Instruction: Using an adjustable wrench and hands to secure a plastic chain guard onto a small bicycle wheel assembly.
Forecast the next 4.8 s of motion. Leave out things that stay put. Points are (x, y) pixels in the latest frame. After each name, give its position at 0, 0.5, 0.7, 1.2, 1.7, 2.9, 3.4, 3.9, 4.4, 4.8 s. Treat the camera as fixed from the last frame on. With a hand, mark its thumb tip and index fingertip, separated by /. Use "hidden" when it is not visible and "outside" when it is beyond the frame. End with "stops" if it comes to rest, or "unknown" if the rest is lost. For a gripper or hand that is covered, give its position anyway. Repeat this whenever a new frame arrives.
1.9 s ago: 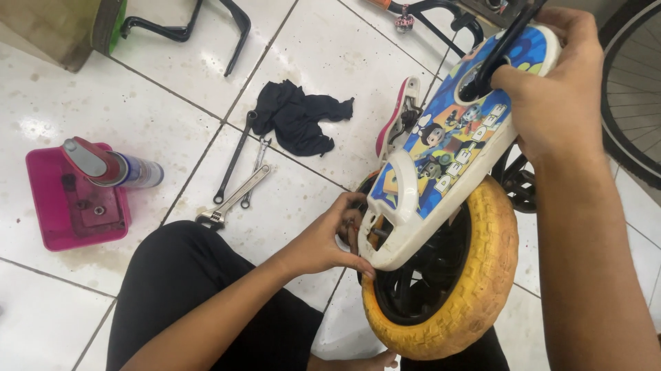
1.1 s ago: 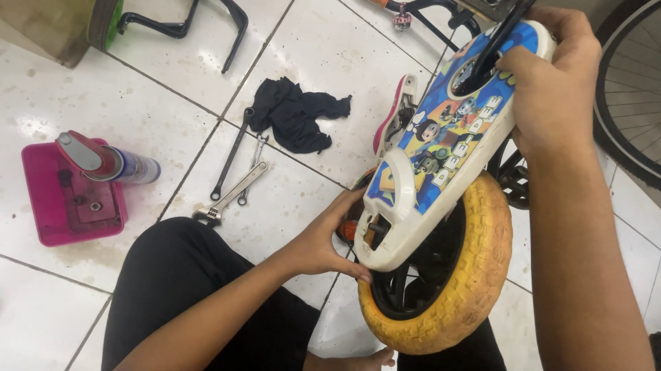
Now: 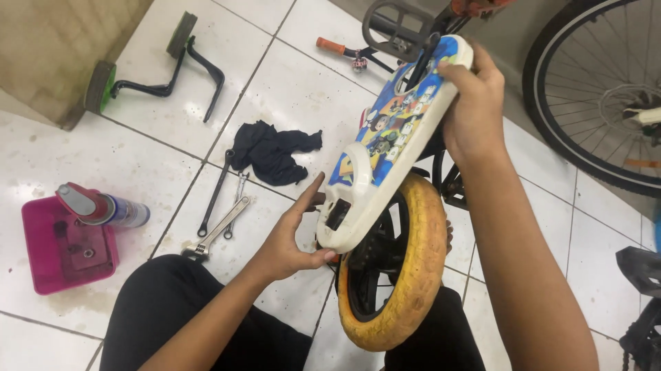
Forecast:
white plastic chain guard with cartoon sticker: (395, 139) (400, 119) (404, 117) (391, 98) (398, 122) (406, 80) (376, 101) stops
small child's bicycle with yellow tires: (416, 185) (416, 185) (416, 185) (416, 185) (416, 185) (416, 185) (401, 169) (406, 174) stops
left hand: (332, 258)/(322, 178) (344, 201)/(319, 130) (375, 238)/(317, 128) (325, 191)/(308, 129) (359, 224)/(330, 149) (327, 193)/(330, 163) (339, 255)/(343, 236) (340, 228)/(352, 242) (341, 231)/(351, 242) (340, 237)/(342, 254)
right hand: (447, 73)/(450, 37) (443, 64)/(479, 19) (456, 62)/(485, 20) (440, 60)/(479, 7) (428, 70)/(474, 5) (423, 101)/(437, 59) (382, 236)/(363, 209) (377, 237)/(366, 214) (374, 237)/(364, 215) (373, 239)/(364, 218)

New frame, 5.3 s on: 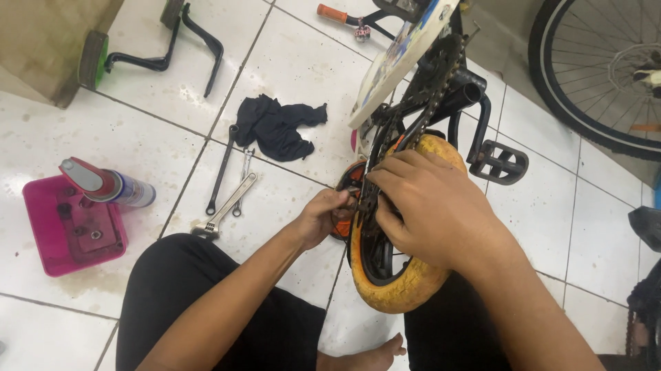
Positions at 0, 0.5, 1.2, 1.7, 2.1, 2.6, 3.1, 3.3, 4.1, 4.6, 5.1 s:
white plastic chain guard with cartoon sticker: (403, 57) (403, 57) (403, 57) (419, 39) (431, 48) (425, 95) (444, 100) (447, 105) (405, 89) (381, 101) (369, 102)
small child's bicycle with yellow tires: (426, 132) (428, 129) (429, 133) (440, 134) (440, 136) (434, 138) (442, 145) (439, 148) (435, 133) stops
left hand: (347, 193)/(349, 211) (336, 195)/(338, 214) (344, 132)/(330, 105) (364, 113)/(373, 34) (358, 123)/(388, 67) (438, 98)/(413, 67) (445, 71)/(414, 64) (443, 58)/(415, 58) (366, 223)/(348, 214) (373, 249)/(355, 215) (369, 237)/(347, 215)
right hand: (385, 205)/(378, 181) (386, 204)/(378, 171) (391, 214)/(373, 175) (386, 218)/(372, 178) (387, 217)/(372, 176) (388, 212)/(388, 192) (368, 229)/(348, 189) (358, 223)/(349, 186) (385, 191)/(361, 168) (385, 205)/(347, 172) (360, 204)/(344, 153)

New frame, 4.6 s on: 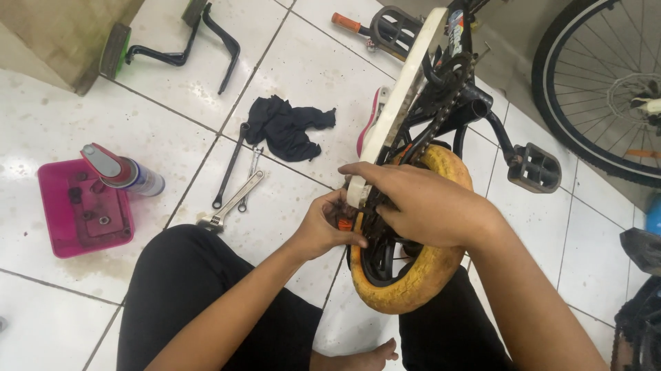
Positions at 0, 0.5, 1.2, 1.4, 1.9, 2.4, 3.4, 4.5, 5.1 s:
white plastic chain guard with cartoon sticker: (398, 105) (397, 104) (398, 120) (401, 121) (406, 125) (407, 129) (424, 140) (420, 148) (405, 143)
small child's bicycle with yellow tires: (436, 144) (435, 145) (435, 143) (435, 144) (438, 144) (437, 134) (454, 146) stops
left hand: (373, 251)/(357, 218) (370, 239)/(349, 217) (371, 228)/(345, 213) (367, 248)/(347, 215) (361, 229)/(348, 217) (362, 223)/(353, 216) (372, 233)/(374, 186) (439, 84)/(404, 94) (462, 92)/(405, 92)
right hand: (388, 207)/(353, 174) (365, 204)/(351, 156) (367, 235)/(346, 213) (366, 224)/(352, 227) (371, 204)/(366, 218) (403, 179)/(402, 162) (411, 180)/(407, 155) (409, 182)/(427, 138) (467, 77)/(466, 67)

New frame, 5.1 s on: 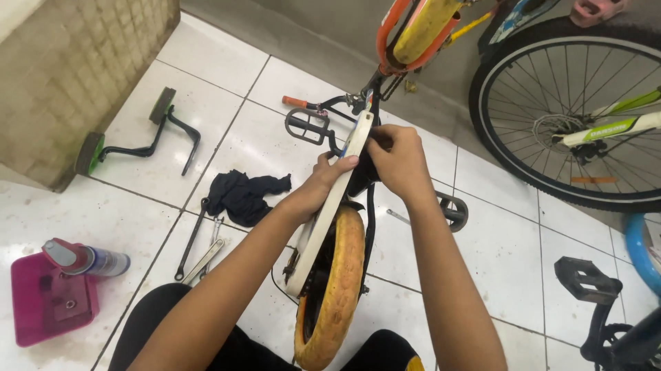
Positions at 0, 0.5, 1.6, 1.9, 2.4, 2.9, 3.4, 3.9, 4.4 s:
white plastic chain guard with cartoon sticker: (328, 204) (331, 213) (331, 210) (330, 210) (327, 218) (324, 218) (324, 215) (323, 218) (323, 223)
left hand: (360, 158)/(334, 157) (355, 138)/(346, 161) (376, 138)/(336, 153) (375, 141)/(337, 162) (381, 173)/(369, 119) (372, 153)/(371, 121) (367, 159)/(372, 122) (364, 158)/(368, 119) (379, 149)/(380, 130)
right hand: (367, 144)/(368, 135) (374, 132)/(368, 135) (376, 132)/(372, 119) (373, 132)/(373, 120) (372, 134)/(371, 124) (367, 137)/(368, 128) (371, 117)/(369, 125) (374, 125)/(370, 132) (382, 140)/(364, 157)

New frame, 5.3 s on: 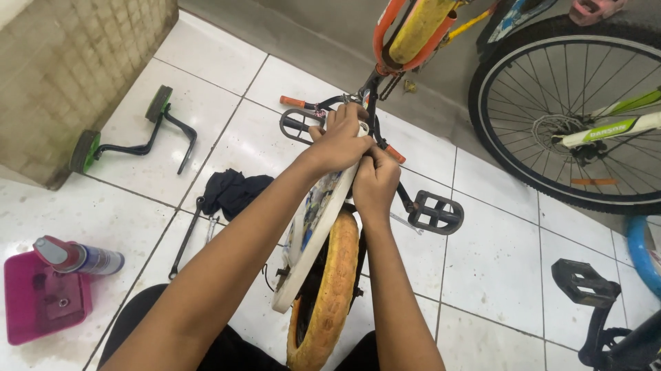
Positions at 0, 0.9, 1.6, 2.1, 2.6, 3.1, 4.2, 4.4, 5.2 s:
white plastic chain guard with cartoon sticker: (318, 218) (321, 215) (318, 218) (324, 216) (332, 208) (330, 201) (327, 198) (327, 197) (335, 195)
left hand: (369, 140)/(365, 116) (370, 136)/(377, 121) (338, 147)/(311, 121) (342, 208)/(318, 204) (310, 243)/(306, 208) (314, 295)/(298, 229) (304, 236)/(298, 202) (321, 260)/(305, 202) (314, 257)/(307, 211)
right hand: (367, 163)/(349, 158) (364, 155)/(352, 151) (353, 152)/(357, 151) (351, 147)/(362, 148) (349, 162)/(372, 149) (316, 232)/(357, 182) (318, 235)/(332, 187) (320, 233)/(354, 174) (346, 172)/(370, 141)

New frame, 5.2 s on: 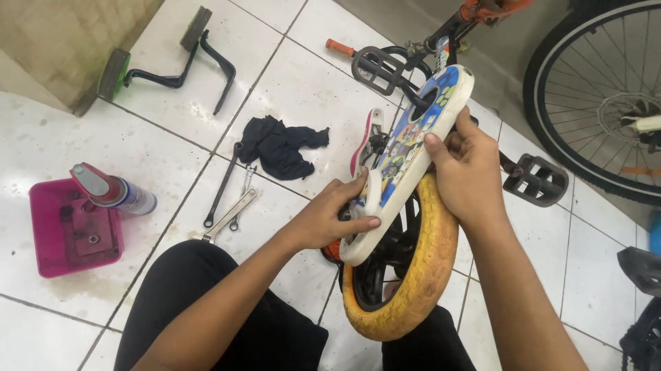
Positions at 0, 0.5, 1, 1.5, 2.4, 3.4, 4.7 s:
left hand: (375, 225)/(361, 175) (345, 279)/(363, 176) (344, 278)/(362, 172) (346, 279)/(365, 175) (389, 242)/(368, 170) (389, 222)/(366, 173) (353, 264)/(366, 173)
right hand: (429, 138)/(458, 107) (435, 129)/(462, 100) (430, 133)/(460, 105) (441, 108)/(467, 81) (454, 84)/(465, 79) (435, 90)/(460, 81) (393, 181)/(456, 122)

